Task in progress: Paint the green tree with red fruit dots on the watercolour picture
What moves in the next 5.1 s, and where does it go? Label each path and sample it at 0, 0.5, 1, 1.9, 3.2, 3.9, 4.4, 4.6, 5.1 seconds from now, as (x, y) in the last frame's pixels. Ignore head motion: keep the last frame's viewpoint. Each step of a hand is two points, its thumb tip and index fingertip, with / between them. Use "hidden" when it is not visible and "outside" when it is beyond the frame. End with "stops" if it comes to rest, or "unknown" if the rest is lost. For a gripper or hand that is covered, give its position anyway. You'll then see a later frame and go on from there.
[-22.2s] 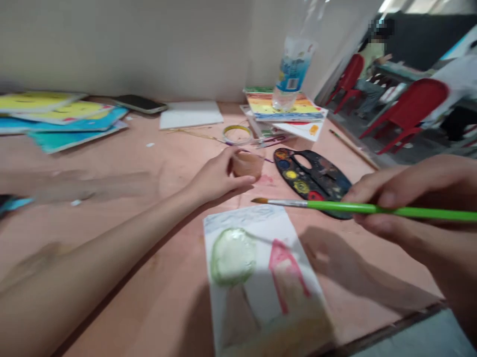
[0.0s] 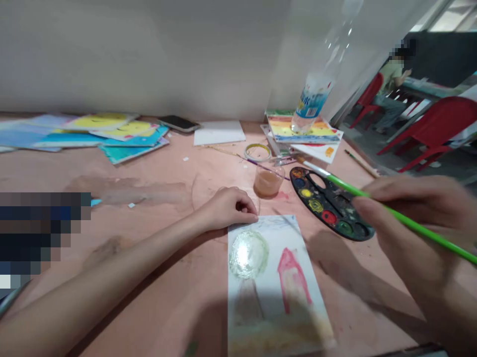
green-handled paintbrush: (384, 209) (285, 149) (278, 150) hidden (328, 109) (393, 71) (364, 165) (358, 169) (357, 170)
left hand: (257, 220)/(256, 218) (276, 202)/(271, 168) (273, 198)/(271, 173) (274, 198)/(274, 172) (274, 196)/(275, 171) (272, 194)/(273, 169) (269, 189)/(266, 165) stops
right hand: (373, 218)/(389, 202) (264, 154)/(269, 155) (259, 154)/(274, 167) unknown

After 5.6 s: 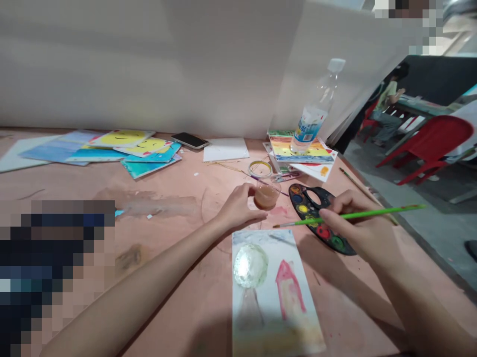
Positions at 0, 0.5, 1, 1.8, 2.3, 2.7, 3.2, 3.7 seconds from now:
green-handled paintbrush: (348, 216) (338, 227) (352, 228) (349, 199) (345, 200) (348, 201) (358, 222) (349, 231)
left hand: (266, 212)/(259, 190) (263, 209)/(252, 203) stops
right hand: (321, 208)/(337, 214) (311, 221)/(324, 233) (319, 220)/(332, 235) (328, 193)/(336, 200) (324, 192)/(333, 201) (325, 193)/(334, 202) (324, 211)/(336, 219) (315, 225)/(331, 237)

